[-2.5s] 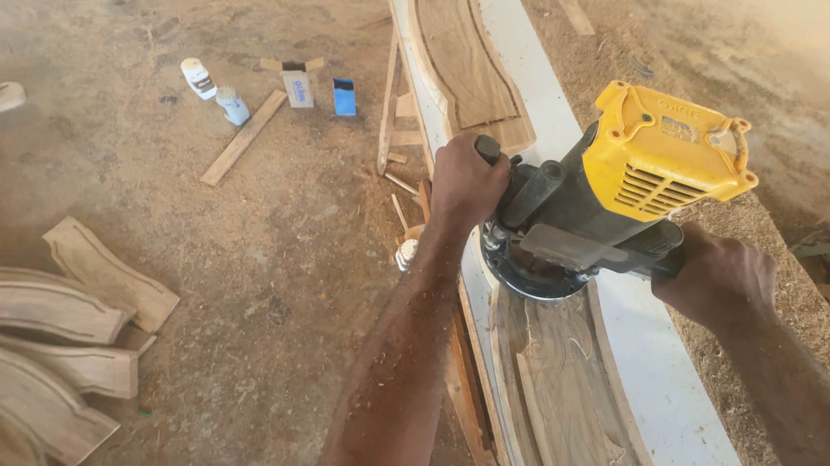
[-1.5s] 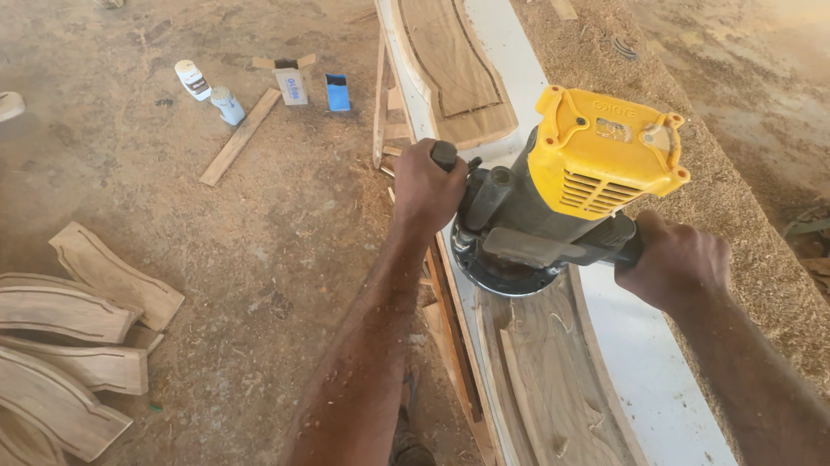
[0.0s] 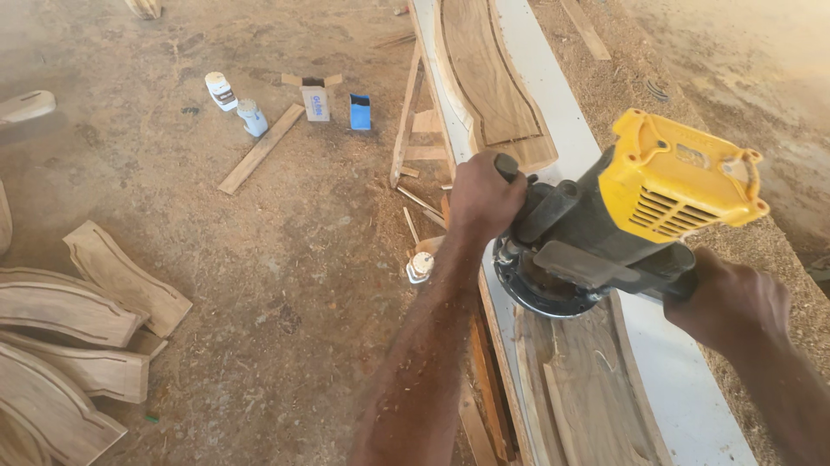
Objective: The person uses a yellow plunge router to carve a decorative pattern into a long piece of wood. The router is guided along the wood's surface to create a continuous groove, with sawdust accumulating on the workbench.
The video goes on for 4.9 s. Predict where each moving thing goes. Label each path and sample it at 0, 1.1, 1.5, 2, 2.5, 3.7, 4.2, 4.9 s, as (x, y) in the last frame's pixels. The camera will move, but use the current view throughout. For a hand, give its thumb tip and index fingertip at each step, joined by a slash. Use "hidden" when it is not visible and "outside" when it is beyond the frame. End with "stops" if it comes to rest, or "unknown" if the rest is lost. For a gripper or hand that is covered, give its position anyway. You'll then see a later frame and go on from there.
yellow and black plunge router: (617, 220) (605, 229) (607, 218) (598, 223) (593, 214) (588, 217) (630, 224) (594, 229)
left hand: (520, 172)/(505, 175) (510, 181)/(497, 177) (511, 171)/(495, 175) (504, 178)/(492, 181) (501, 168)/(488, 173) (498, 170)/(486, 173) (532, 177)/(517, 180) (500, 180)/(487, 185)
right hand: (671, 283)/(695, 282) (664, 296)/(680, 284) (660, 287)/(684, 277) (656, 276)/(679, 277) (649, 274)/(672, 269) (653, 271)/(671, 268) (682, 289)/(701, 266) (656, 294)/(676, 290)

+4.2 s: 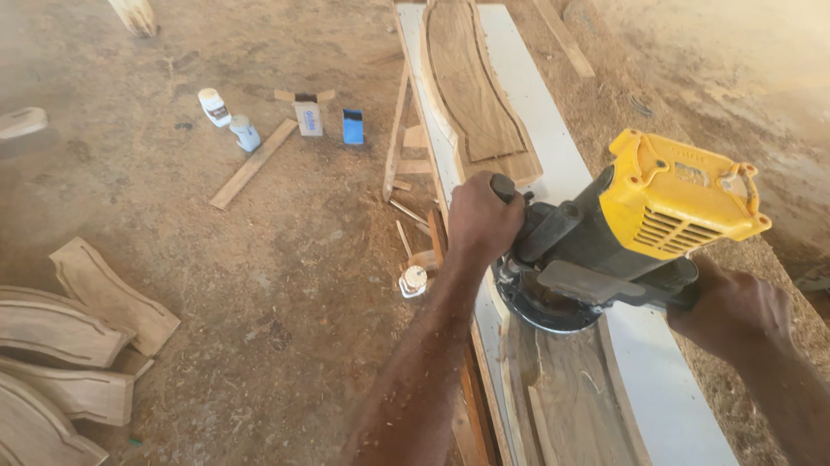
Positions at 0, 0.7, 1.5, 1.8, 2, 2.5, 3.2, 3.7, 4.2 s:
yellow and black plunge router: (617, 238) (581, 244) (563, 250) (574, 264) (588, 261) (564, 228) (597, 273) (603, 276) (616, 255)
left hand: (517, 193)/(503, 196) (485, 196)/(473, 200) (473, 202)/(464, 206) (482, 214)/(472, 214) (487, 213)/(477, 214) (471, 185)/(461, 193) (498, 219)/(486, 219) (505, 223)/(491, 220) (513, 206)/(499, 204)
right hand: (673, 304)/(691, 280) (646, 309)/(666, 305) (642, 304)/(656, 300) (652, 320)/(663, 311) (647, 326)/(666, 310) (634, 287)/(654, 283) (659, 349)/(682, 322) (664, 351)/(687, 332) (669, 328)/(690, 302)

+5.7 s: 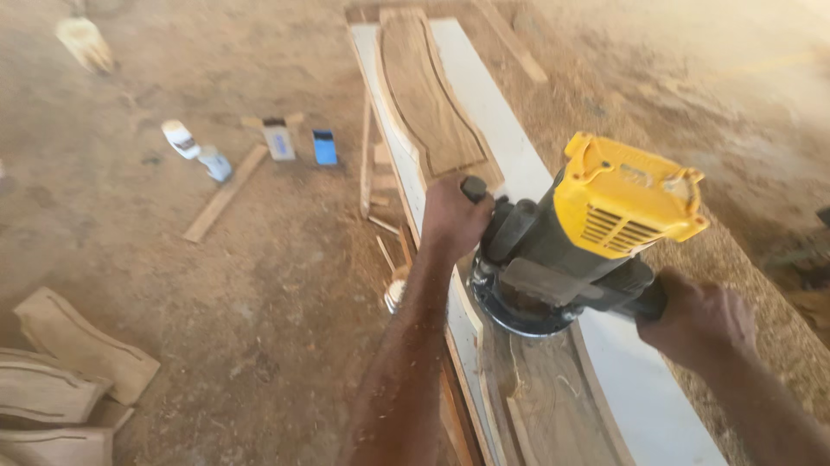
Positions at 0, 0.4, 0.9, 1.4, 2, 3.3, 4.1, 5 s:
yellow and black plunge router: (573, 239) (535, 247) (528, 253) (522, 265) (518, 286) (523, 267) (529, 243) (542, 234)
left hand: (486, 198)/(475, 200) (461, 200)/(453, 203) (455, 206)/(447, 208) (443, 218)/(433, 218) (430, 243)/(419, 247) (427, 235)/(415, 235) (437, 213)/(428, 219) (453, 200)/(442, 212)
right hand: (647, 308)/(661, 300) (618, 305)/(624, 291) (612, 303)/(619, 293) (609, 310)/(615, 298) (606, 322)/(616, 315) (607, 308)/(622, 297) (613, 290)/(622, 283) (623, 287)/(630, 273)

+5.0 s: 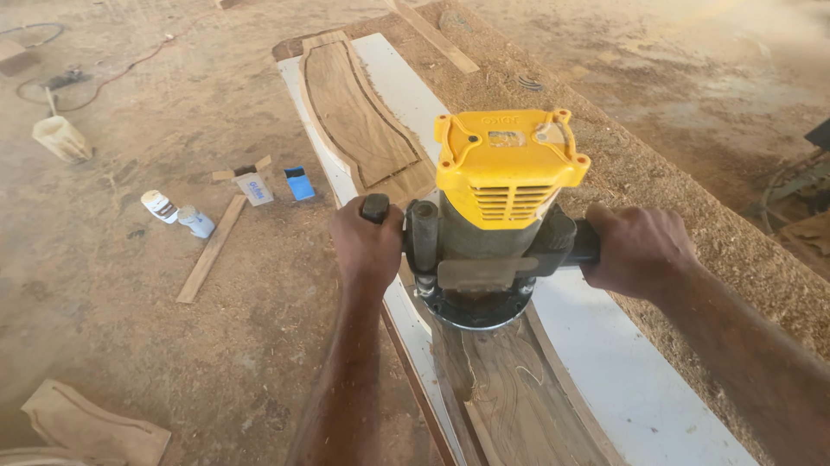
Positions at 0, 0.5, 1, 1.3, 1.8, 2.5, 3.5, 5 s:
yellow and black plunge router: (494, 221) (490, 242) (481, 320) (494, 325) (492, 326) (500, 317) (498, 312) (417, 310)
left hand: (393, 207)/(386, 222) (381, 227)/(375, 238) (363, 314)/(357, 326) (360, 321)/(356, 339) (365, 322)/(363, 334) (363, 324)/(361, 341) (363, 325)/(359, 344) (329, 315)/(324, 323)
right hand: (594, 258)/(597, 241) (583, 261)/(594, 254) (583, 331)/(596, 313) (595, 339)/(601, 310) (597, 337)/(612, 318) (605, 336)/(616, 312) (603, 325)/(612, 302) (569, 319)/(559, 287)

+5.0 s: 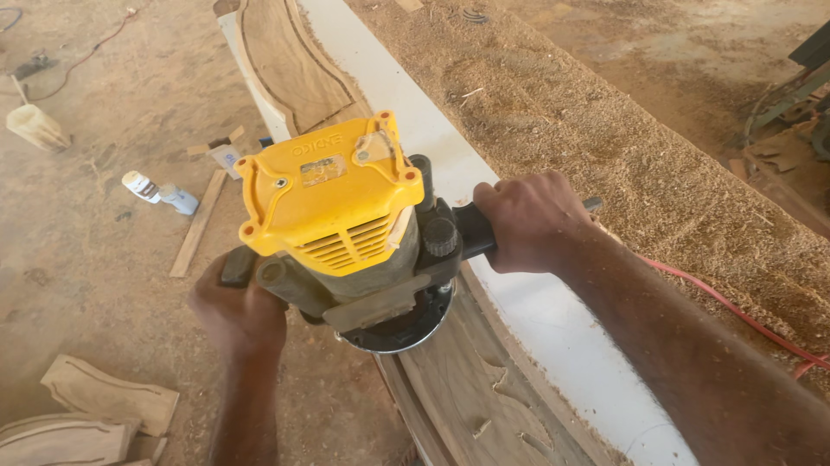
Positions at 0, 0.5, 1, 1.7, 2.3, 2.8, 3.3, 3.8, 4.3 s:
yellow and black plunge router: (353, 246) (342, 238) (340, 232) (349, 223) (373, 251) (370, 229) (369, 232) (371, 232) (372, 249)
left hand: (266, 255)/(267, 265) (266, 248)/(265, 257) (263, 243)/(263, 252) (265, 235)/(271, 235) (274, 260)/(275, 271) (270, 241)/(273, 259) (272, 244)/(275, 265) (271, 247)/(274, 263) (271, 263)/(272, 279)
right hand: (503, 245)/(493, 215) (500, 236)/(491, 210) (492, 228)/(485, 204) (489, 225)/(484, 199) (505, 244)/(500, 219) (498, 229)/(496, 205) (502, 232)/(497, 208) (502, 237)/(501, 210) (500, 247)/(500, 224)

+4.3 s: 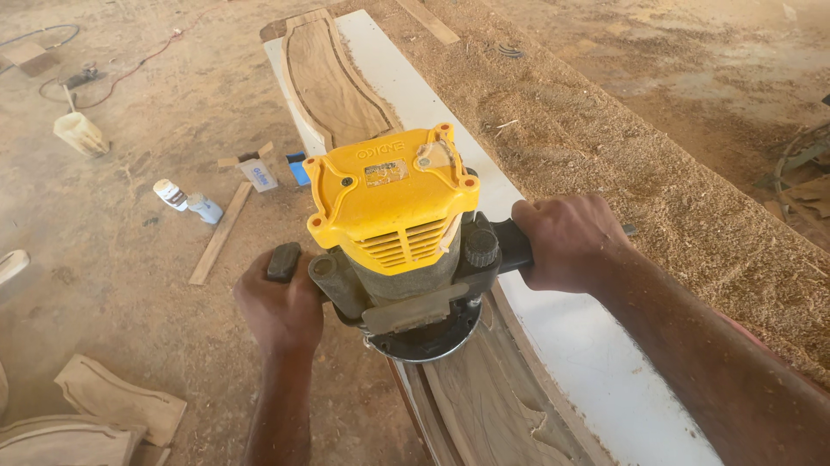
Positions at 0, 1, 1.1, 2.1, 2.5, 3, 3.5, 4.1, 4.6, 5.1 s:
yellow and black plunge router: (403, 250) (402, 215) (402, 215) (414, 203) (418, 207) (429, 204) (430, 218) (444, 218) (485, 207) (483, 187)
left hand: (305, 257)/(304, 274) (311, 218)/(309, 226) (310, 220)/(309, 226) (324, 215)/(319, 216) (328, 202)/(321, 208) (336, 205)/(327, 204) (340, 217)/(337, 221) (353, 216)/(351, 225) (388, 204)/(379, 204) (361, 191)/(356, 197)
right hand: (529, 256)/(530, 233) (522, 223)/(523, 199) (522, 224)/(523, 201) (529, 224)/(528, 201) (527, 212)/(524, 192) (530, 214)/(526, 197) (533, 230)/(528, 211) (539, 227)/(534, 210) (569, 222)/(569, 204) (566, 196)/(560, 174)

